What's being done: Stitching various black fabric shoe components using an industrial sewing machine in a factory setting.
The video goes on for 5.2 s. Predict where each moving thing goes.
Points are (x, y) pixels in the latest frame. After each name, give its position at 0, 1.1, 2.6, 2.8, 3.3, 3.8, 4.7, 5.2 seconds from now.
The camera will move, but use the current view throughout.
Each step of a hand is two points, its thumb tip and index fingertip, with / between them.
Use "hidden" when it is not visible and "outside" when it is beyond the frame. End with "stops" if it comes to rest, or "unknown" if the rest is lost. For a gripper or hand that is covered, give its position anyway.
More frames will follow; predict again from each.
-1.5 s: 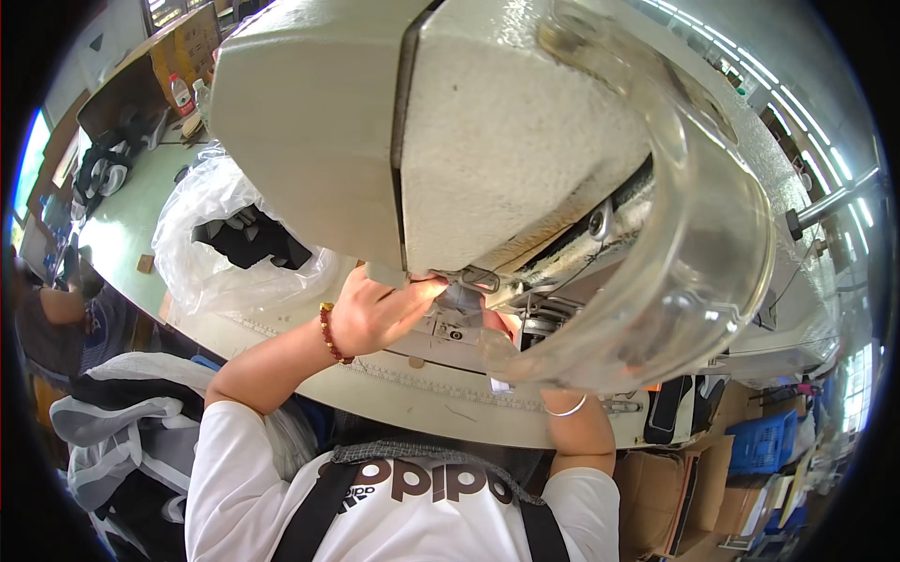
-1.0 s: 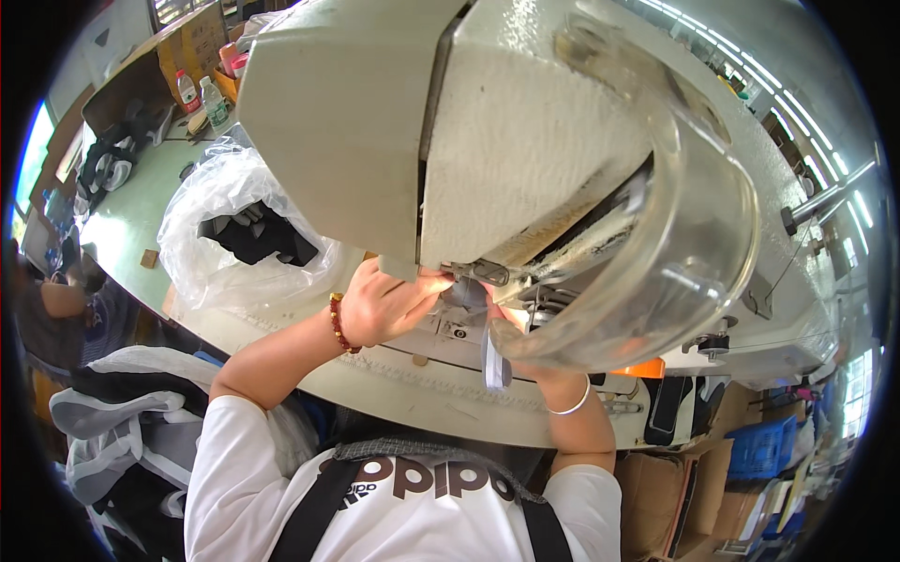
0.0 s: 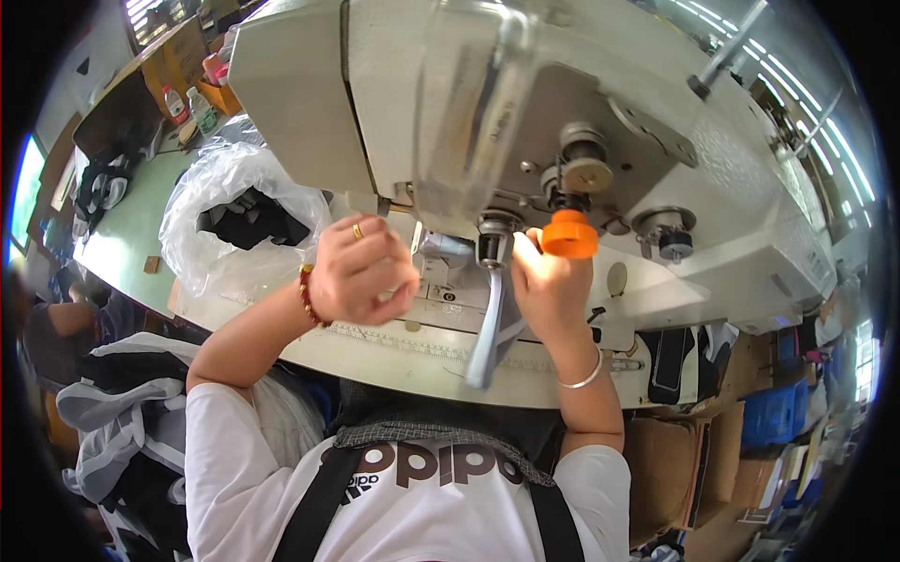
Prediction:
black and grey shoe upper: (492, 298) (466, 365) (543, 379) (550, 399) (580, 452) (650, 489) hidden hidden
black and grey shoe upper: hidden hidden hidden hidden hidden hidden (119, 397) (95, 396)
left hand: (411, 270)/(411, 270) (429, 357)/(449, 324) (517, 309)/(529, 328) (520, 317)/(531, 333) (539, 365)/(547, 368) (458, 302)/(461, 309) (116, 415)/(106, 391) (102, 427)/(107, 419)
right hand: (514, 254)/(506, 236) (454, 414)/(463, 405) (617, 407)/(619, 380) (582, 440)/(609, 413) (603, 482)/(620, 465) (695, 513)/(704, 502) (525, 371)/(517, 364) (445, 414)/(437, 414)

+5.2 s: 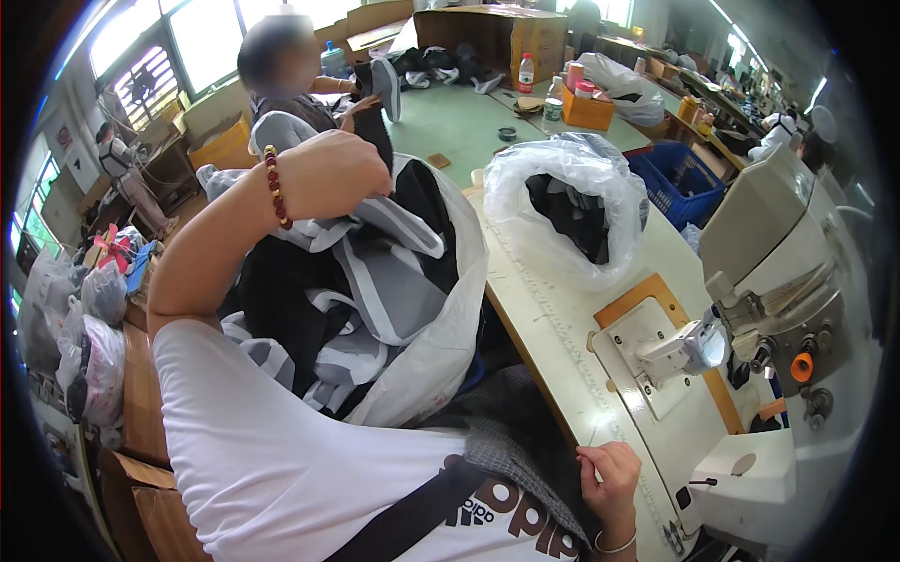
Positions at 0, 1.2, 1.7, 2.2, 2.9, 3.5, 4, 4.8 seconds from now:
black and grey shoe upper: (368, 176) (636, 459) (647, 430) (672, 453) (621, 527) (636, 503) (658, 519) (639, 453)
left hand: (343, 194)/(355, 196) (641, 400)/(662, 382) (653, 383)/(645, 376) (690, 432)/(700, 420) (612, 487)/(592, 499) (674, 498)/(679, 497) (649, 503)/(655, 505) (704, 437)/(707, 423)
right hand: (584, 456)/(584, 451) (661, 476)/(679, 461) (664, 456)/(703, 453) (667, 496)/(699, 490) outside/(655, 561) (638, 550)/(658, 554) outside (597, 511)/(597, 492)

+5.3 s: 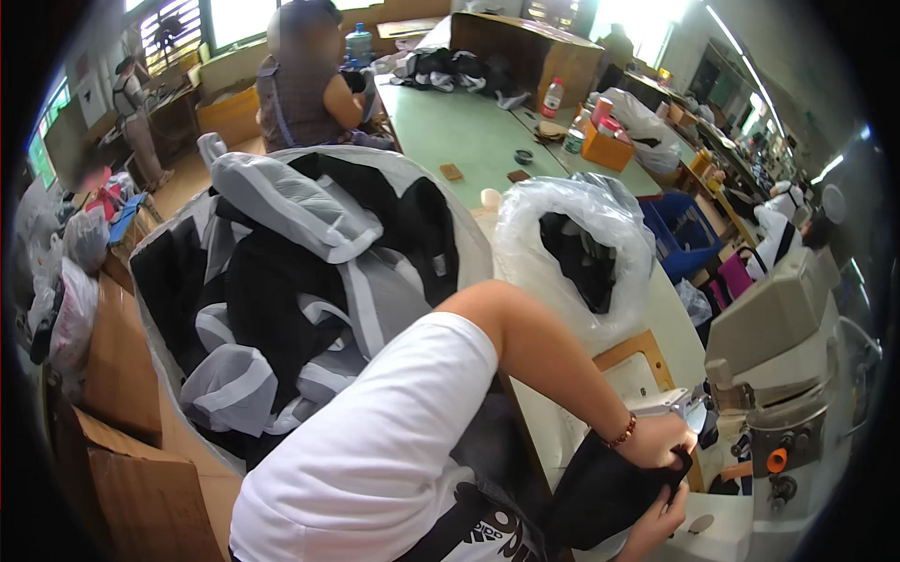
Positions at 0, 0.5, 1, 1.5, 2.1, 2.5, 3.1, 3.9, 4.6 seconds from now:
black and grey shoe upper: (612, 495) (626, 481) (628, 454) (624, 447) (622, 443) (620, 447) (628, 445) (615, 482) (603, 482)
curved black trim piece: hidden hidden hidden hidden (592, 292) (574, 286) (629, 350) (641, 427) (628, 436)
curved black trim piece: hidden hidden hidden hidden (593, 288) (572, 280) (624, 336) (631, 406) (574, 280)
left hand: (671, 465)/(674, 454) (666, 415)/(654, 418) (647, 406)/(640, 409) (557, 268)/(559, 268) (597, 278)/(602, 271) (613, 273)/(614, 266) (640, 335)/(637, 320) (645, 410)/(648, 402) (587, 287)/(595, 284)
right hand: (664, 480)/(671, 475) (671, 457)/(675, 431) (686, 443)/(688, 414) (684, 444)/(690, 410) (688, 430)/(693, 408) (686, 430)/(694, 409) (675, 431)/(687, 407) (682, 427)/(680, 417) (659, 434)/(662, 444)

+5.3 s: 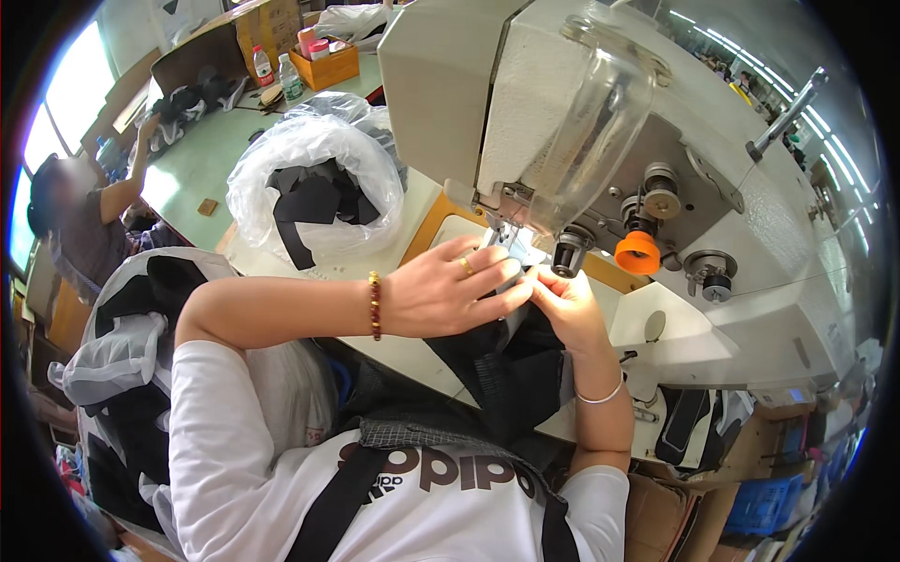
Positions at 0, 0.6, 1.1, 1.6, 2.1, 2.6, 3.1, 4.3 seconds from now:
black and grey shoe upper: (517, 372) (501, 378) (498, 376) (511, 366) (500, 365) (509, 354) (504, 340) (499, 349)
curved black trim piece: (478, 334) (459, 318) (478, 297) (481, 334) (474, 315) (441, 318) (449, 324) (463, 311)
left hand: (487, 302)/(524, 283) (482, 291)/(469, 284) (481, 267)/(468, 241) (436, 273)/(462, 232) (448, 271)/(479, 250) (439, 291)/(476, 284) (457, 303)/(491, 285) (468, 278)/(491, 264)
right hand: (520, 282)/(522, 289) (479, 302)/(496, 310) (487, 312)/(482, 303) (487, 315)/(491, 330) (496, 306)/(499, 304) (538, 288)/(515, 280) (533, 267)/(523, 253) (550, 275)/(527, 249)

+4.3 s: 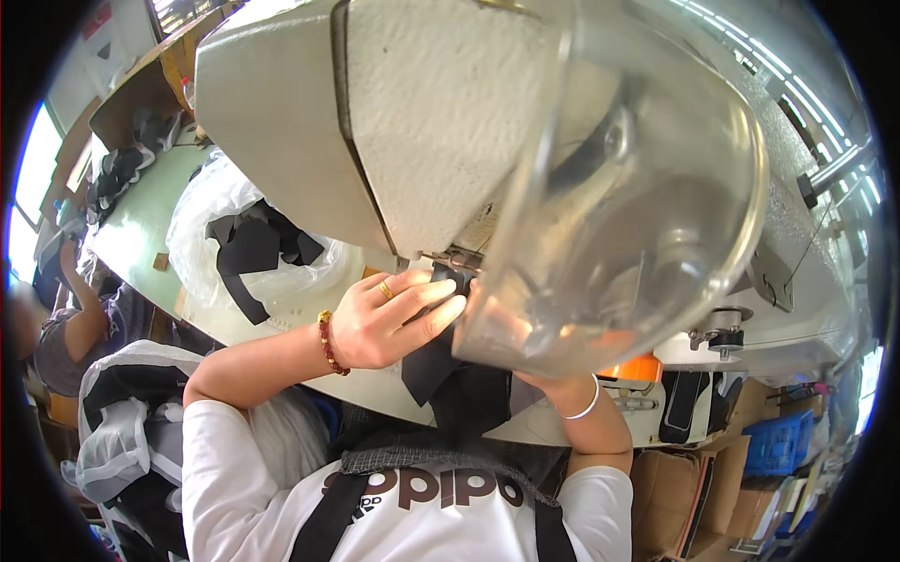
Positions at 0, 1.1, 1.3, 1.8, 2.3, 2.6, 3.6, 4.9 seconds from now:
black and grey shoe upper: (475, 386) (460, 373) (462, 376) (464, 379) (465, 381) (466, 379) (472, 369) (474, 367)
left hand: (428, 313)/(450, 296) (415, 300)/(442, 293) (419, 300)/(447, 293) (420, 306)/(450, 296) (420, 307)/(448, 298) (421, 305)/(447, 295) (426, 308)/(450, 291) (449, 295)/(464, 284)
right hand: (521, 295)/(490, 265) (490, 332)/(501, 317) (491, 327)/(502, 321) (491, 325)/(503, 323) (494, 322)/(506, 326) (494, 321)/(506, 328) (487, 320)/(490, 272) (851, 350)/(845, 338)

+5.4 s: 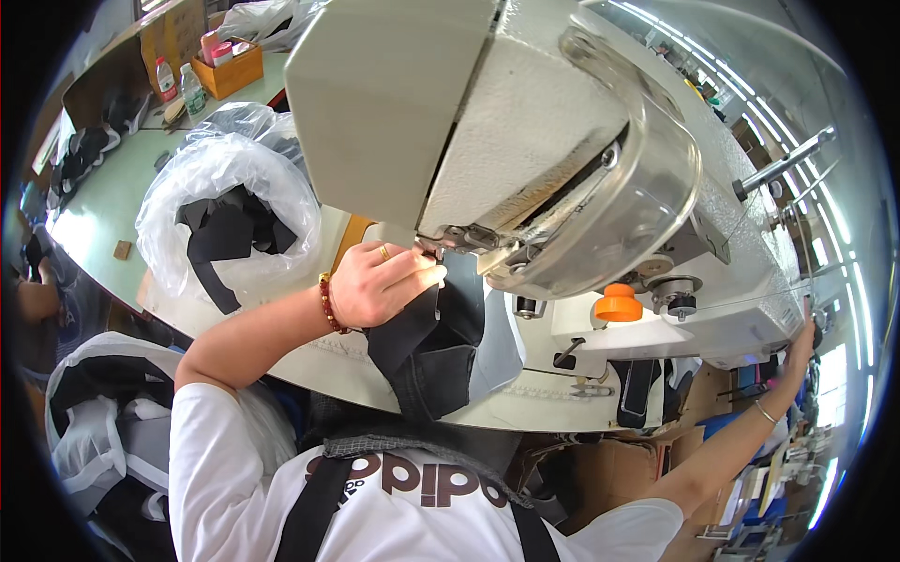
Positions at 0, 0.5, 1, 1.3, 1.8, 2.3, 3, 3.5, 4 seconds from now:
black and grey shoe upper: (457, 351) (454, 356) (433, 368) (439, 379) (446, 397) (449, 397) (448, 398) (454, 393) (452, 386)
curved black trim piece: (404, 330) (399, 328) (391, 322) (373, 321) (372, 365) (373, 383) (383, 388) (387, 386) (388, 369)
left hand: (421, 286)/(438, 273) (408, 283)/(435, 270) (389, 282)/(431, 259) (404, 277)/(421, 262) (400, 335)/(412, 323) (386, 345)/(401, 338) (391, 356)/(399, 344) (401, 340)/(404, 330) (405, 326)/(409, 314)
right hand: (805, 302)/(794, 305) (543, 357)/(557, 337) (454, 330)/(456, 313) (465, 331)/(451, 314) (466, 343)/(451, 326) (468, 342)/(447, 326) (472, 354)/(444, 328) (476, 339)/(462, 313) (478, 321)/(456, 300)

